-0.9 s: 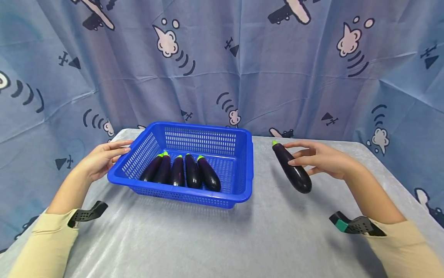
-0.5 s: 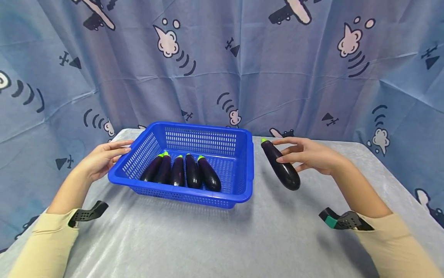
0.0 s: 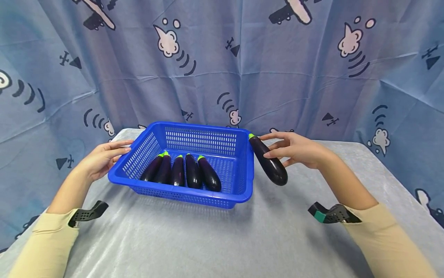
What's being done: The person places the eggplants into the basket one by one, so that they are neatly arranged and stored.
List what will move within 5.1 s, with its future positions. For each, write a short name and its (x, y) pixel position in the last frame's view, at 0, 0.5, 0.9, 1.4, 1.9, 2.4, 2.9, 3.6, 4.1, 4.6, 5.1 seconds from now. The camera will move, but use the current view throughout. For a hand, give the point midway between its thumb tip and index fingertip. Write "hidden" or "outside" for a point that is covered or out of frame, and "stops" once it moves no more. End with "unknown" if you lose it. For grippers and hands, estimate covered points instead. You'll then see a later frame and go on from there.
dark purple eggplant: (269, 161) (259, 154) (250, 148) (236, 144) (227, 143) (221, 147) (221, 155) (224, 163) (222, 172) stops
right hand: (269, 146) (259, 140) (251, 134) (238, 130) (229, 130) (223, 136) (222, 144) (226, 151) (223, 147) (219, 143) (222, 138)

